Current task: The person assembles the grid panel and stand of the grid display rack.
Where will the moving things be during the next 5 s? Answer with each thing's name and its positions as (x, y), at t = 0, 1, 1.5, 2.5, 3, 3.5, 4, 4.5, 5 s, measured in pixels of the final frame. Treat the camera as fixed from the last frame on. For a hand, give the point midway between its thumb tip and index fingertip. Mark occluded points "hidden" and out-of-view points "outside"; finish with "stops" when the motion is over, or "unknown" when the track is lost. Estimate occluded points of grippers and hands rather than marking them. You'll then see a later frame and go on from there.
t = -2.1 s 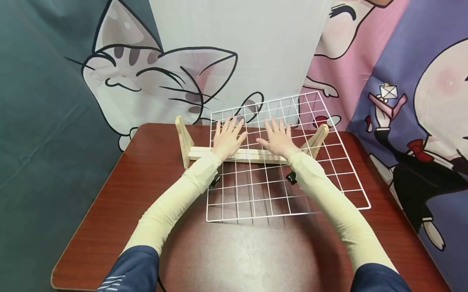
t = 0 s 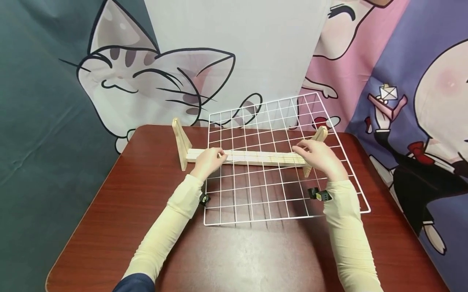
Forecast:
white wire grid panel: (273, 155) (273, 155) (273, 155) (272, 154) (272, 153) (272, 152) (272, 145) (276, 139) (273, 133)
left hand: (225, 156) (208, 166) (207, 173) (208, 182) (207, 182) (205, 181) (204, 172) (205, 166) (200, 159)
right hand: (295, 147) (332, 163) (339, 169) (344, 173) (344, 177) (342, 178) (345, 173) (351, 174) (345, 170)

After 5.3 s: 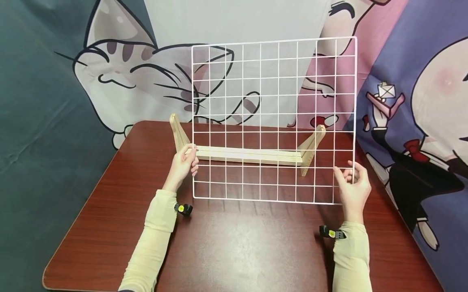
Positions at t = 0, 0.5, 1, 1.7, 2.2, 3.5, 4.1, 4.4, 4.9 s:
white wire grid panel: (271, 123) (271, 110) (271, 108) (274, 102) (275, 91) (271, 58) (271, 48) (270, 43) (266, 39)
left hand: (196, 150) (190, 142) (187, 141) (185, 134) (181, 130) (168, 90) (167, 81) (166, 78) (162, 68)
right hand: (344, 165) (353, 160) (347, 160) (346, 159) (345, 156) (351, 125) (353, 114) (354, 108) (349, 102)

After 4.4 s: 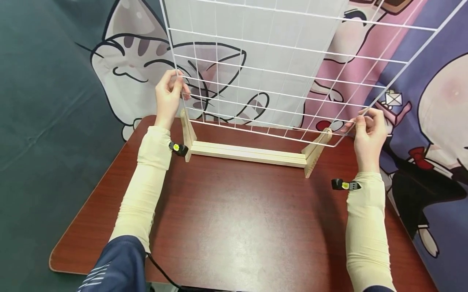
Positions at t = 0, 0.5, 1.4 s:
white wire grid panel: (284, 45) (280, 41) (273, 47)
left hand: (181, 74) (179, 64) (175, 70)
right hand: (362, 112) (357, 106) (349, 106)

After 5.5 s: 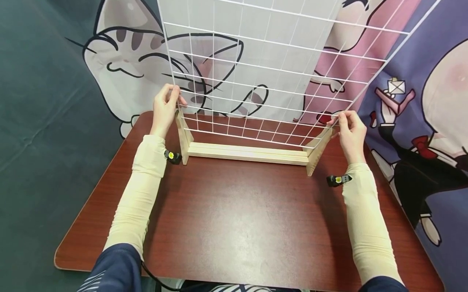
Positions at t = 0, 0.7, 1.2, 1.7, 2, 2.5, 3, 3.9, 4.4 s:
white wire grid panel: (273, 62) (272, 63) (269, 65) (265, 65) stops
left hand: (178, 89) (178, 91) (178, 96) stops

